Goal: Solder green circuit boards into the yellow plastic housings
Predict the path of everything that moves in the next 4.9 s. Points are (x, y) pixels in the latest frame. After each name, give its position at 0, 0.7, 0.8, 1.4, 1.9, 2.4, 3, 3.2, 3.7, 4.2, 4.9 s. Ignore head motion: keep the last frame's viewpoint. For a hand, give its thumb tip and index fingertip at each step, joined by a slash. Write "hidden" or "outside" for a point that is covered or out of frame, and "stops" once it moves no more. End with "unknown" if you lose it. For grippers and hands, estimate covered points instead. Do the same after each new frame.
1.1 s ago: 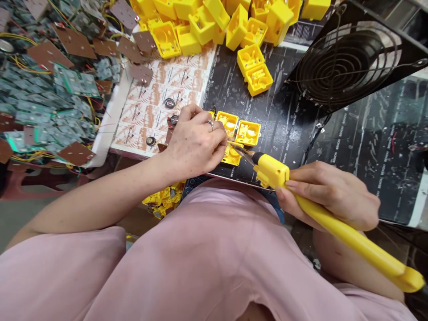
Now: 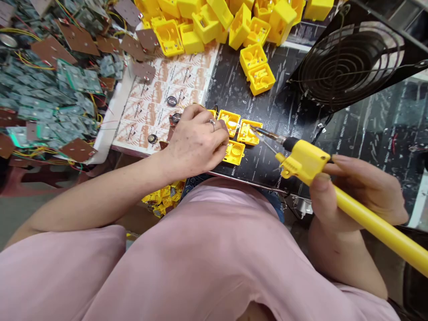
yellow soldering iron: (328, 185) (356, 196) (350, 193) (365, 185) (356, 163) (281, 101) (231, 134) (251, 132) (248, 128) (279, 122) (258, 144)
bunch of yellow plastic housings: (232, 136) (184, 161) (160, 182) hidden hidden hidden hidden hidden hidden hidden hidden
yellow plastic housing: (261, 79) (261, 79) (261, 79) (261, 79) (261, 79) (264, 117) (263, 144) (262, 143) (260, 143) (258, 143) (232, 162)
yellow plastic housing: (253, 58) (253, 58) (253, 58) (253, 58) (253, 58) (253, 58) (215, 151) (228, 144) (225, 141) (232, 139) (232, 138)
yellow plastic housing: hidden hidden hidden hidden (224, 129) (224, 116) (209, 118) (209, 118) (209, 118) (213, 116) (213, 126)
yellow plastic housing: hidden hidden hidden hidden hidden (201, 142) (195, 135) (190, 138) (196, 146) (209, 145) (206, 147)
left hand: (225, 140)/(222, 143) (183, 164)/(199, 149) (154, 174)/(170, 168) (272, 38)/(268, 32) (218, 126)/(214, 122) (231, 119)/(222, 116) (189, 141)/(193, 123) (184, 149)/(199, 132) (192, 152)/(201, 134) (210, 115)/(222, 104) (215, 122)/(219, 114)
right hand: (298, 175)/(324, 161) (333, 179)/(370, 169) (328, 176)/(358, 166) (343, 171)/(373, 164) (314, 170)/(362, 134) (258, 127)/(258, 112) (210, 157)/(211, 138) (236, 155)/(228, 141) (227, 150)/(225, 133) (252, 154)/(256, 129) (234, 174)/(232, 154)

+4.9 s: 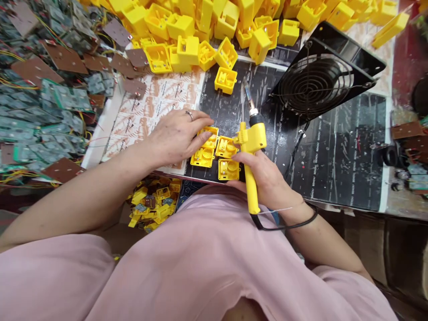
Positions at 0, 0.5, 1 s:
yellow soldering iron: (251, 152) (296, 159) (304, 164)
yellow plastic housing: (229, 169) (240, 173) (240, 173)
yellow plastic housing: (227, 147) (247, 152) (247, 152)
yellow plastic housing: (209, 137) (232, 145) (226, 143)
yellow plastic housing: (203, 157) (228, 165) (220, 164)
left hand: (210, 134)/(213, 125) (243, 165)/(245, 135) (145, 83)/(140, 81)
right hand: (232, 181)/(228, 162) (263, 171)/(267, 164) (281, 162)/(306, 139)

